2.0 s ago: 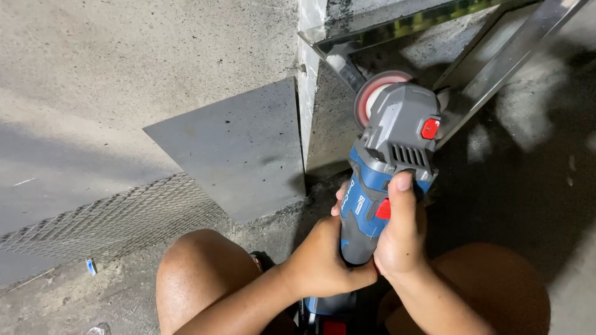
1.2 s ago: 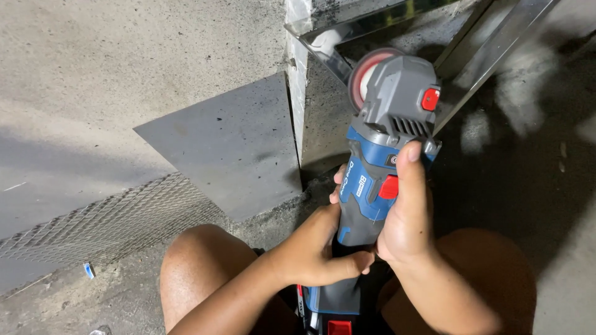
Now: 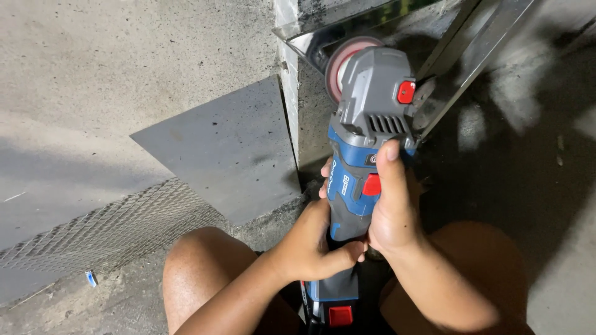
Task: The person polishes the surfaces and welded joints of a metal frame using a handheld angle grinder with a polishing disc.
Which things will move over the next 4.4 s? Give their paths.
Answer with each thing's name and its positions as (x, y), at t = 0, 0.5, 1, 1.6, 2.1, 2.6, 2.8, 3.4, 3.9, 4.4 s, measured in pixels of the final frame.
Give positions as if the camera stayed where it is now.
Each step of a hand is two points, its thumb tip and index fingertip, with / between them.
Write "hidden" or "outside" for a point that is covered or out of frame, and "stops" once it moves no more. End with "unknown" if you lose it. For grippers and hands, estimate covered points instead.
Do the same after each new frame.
blue and gray cordless angle grinder: (357, 184) (363, 190) (360, 191) (360, 193) (358, 196) (351, 191) (343, 186) (350, 182) (351, 177) (344, 174)
left hand: (356, 251)/(358, 226) (353, 256)/(357, 226) (356, 252)/(358, 219) (350, 252)/(350, 224) (349, 254)/(350, 227) (346, 250)/(348, 218) (343, 245)/(345, 213) (340, 241)/(339, 225) (344, 234)/(342, 215) (342, 228)/(343, 207)
right hand: (396, 149)/(340, 141) (406, 159)/(351, 150) (399, 162)/(348, 150) (401, 166)/(351, 155) (399, 170)/(347, 157) (390, 163)/(342, 150) (380, 155)/(332, 147) (401, 142)/(334, 149) (399, 136)/(333, 145) (387, 134)/(329, 145)

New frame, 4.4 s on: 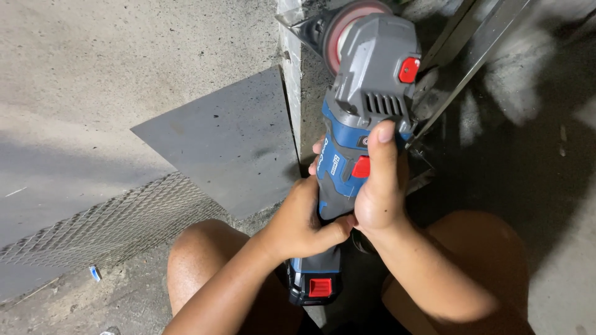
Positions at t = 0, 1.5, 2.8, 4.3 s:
blue and gray cordless angle grinder: (346, 166) (358, 167) (360, 175) (368, 176)
left hand: (344, 221)/(345, 199) (350, 220)/(348, 201) (354, 233)/(356, 213) (356, 243)/(360, 228)
right hand: (391, 123)/(331, 136) (411, 127)/(344, 136) (409, 138)/(346, 145) (416, 137)/(351, 131)

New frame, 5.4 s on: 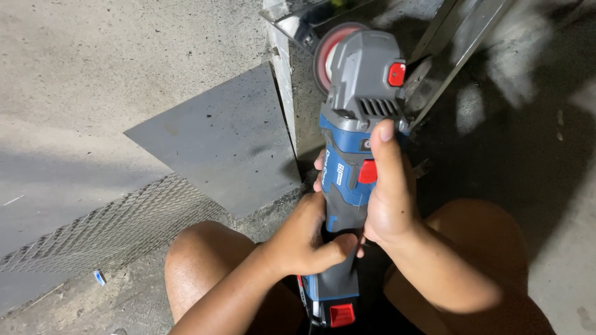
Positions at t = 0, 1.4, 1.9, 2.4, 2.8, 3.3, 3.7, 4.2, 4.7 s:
blue and gray cordless angle grinder: (352, 173) (365, 182) (356, 178) (359, 183) (357, 178) (362, 183) (358, 185) (343, 183) (352, 186)
left hand: (348, 242)/(352, 223) (358, 250)/(363, 233) (358, 247)/(357, 204) (358, 252)/(358, 209) (362, 253)/(362, 205) (369, 256)/(360, 213) (360, 251)/(352, 218) (354, 242)/(348, 210) (357, 246)/(347, 213)
right hand: (392, 130)/(335, 129) (407, 146)/(351, 147) (394, 144)/(345, 133) (399, 151)/(352, 144) (399, 141)/(346, 136) (405, 148)/(354, 143) (395, 149)/(347, 153) (375, 146)/(333, 158) (389, 149)/(343, 160)

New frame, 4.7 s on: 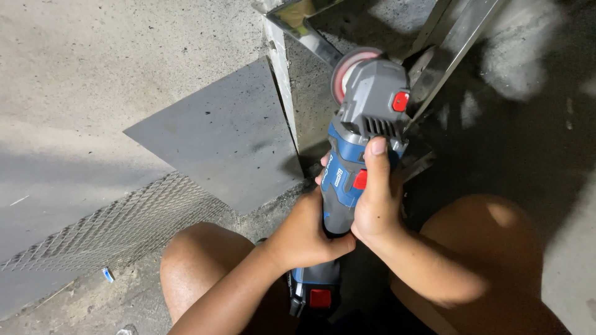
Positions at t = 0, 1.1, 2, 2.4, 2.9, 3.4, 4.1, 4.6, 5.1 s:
blue and gray cordless angle grinder: (347, 179) (328, 173) (303, 164) (331, 170) (375, 167) (379, 162) (359, 164) (353, 161) (354, 161)
left hand: (354, 239)/(344, 206) (342, 229)/(336, 199) (327, 221)/(319, 186) (343, 228)/(330, 194) (376, 232)/(358, 199) (398, 214)/(353, 172) (370, 218)/(345, 180) (358, 221)/(345, 183) (356, 220)/(342, 181)
right hand: (382, 140)/(337, 152) (354, 138)/(323, 130) (320, 126)/(295, 116) (363, 124)/(318, 134) (420, 128)/(370, 136) (367, 128)/(381, 119) (345, 145)/(357, 140) (338, 158)/(355, 129) (342, 156)/(362, 123)

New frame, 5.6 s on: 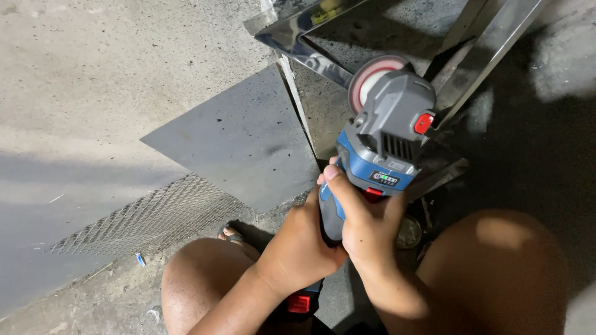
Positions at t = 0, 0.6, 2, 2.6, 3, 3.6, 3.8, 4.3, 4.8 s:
blue and gray cordless angle grinder: (348, 183) (337, 181) (325, 167) (327, 168) (328, 170) (336, 172) (338, 173) (349, 180) (353, 172)
left hand: (344, 245)/(333, 194) (348, 239)/(331, 191) (333, 231)/(317, 183) (334, 232)/(319, 184) (334, 233)/(320, 186) (339, 236)/(327, 192) (340, 237)/(328, 196) (341, 243)/(331, 201) (351, 234)/(341, 192)
right hand: (332, 175)/(352, 147) (314, 180)/(339, 143) (302, 163)/(324, 127) (305, 164)/(330, 124) (306, 167)/(329, 130) (315, 169)/(337, 134) (319, 169)/(342, 136) (335, 170)/(353, 144) (336, 167)/(353, 138)

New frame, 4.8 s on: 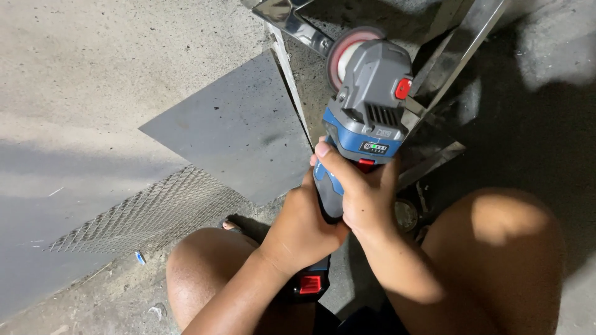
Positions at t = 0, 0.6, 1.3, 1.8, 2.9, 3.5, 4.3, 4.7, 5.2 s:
left hand: (342, 222)/(331, 181) (353, 216)/(326, 174) (354, 218)/(330, 180) (354, 216)/(326, 177) (337, 218)/(323, 187) (344, 227)/(322, 181) stops
right hand: (325, 154)/(340, 124) (321, 136)/(342, 129) (318, 143)/(339, 137) (316, 143)/(336, 133) (296, 145)/(320, 129) (324, 147)/(344, 146) (323, 149)/(338, 144) stops

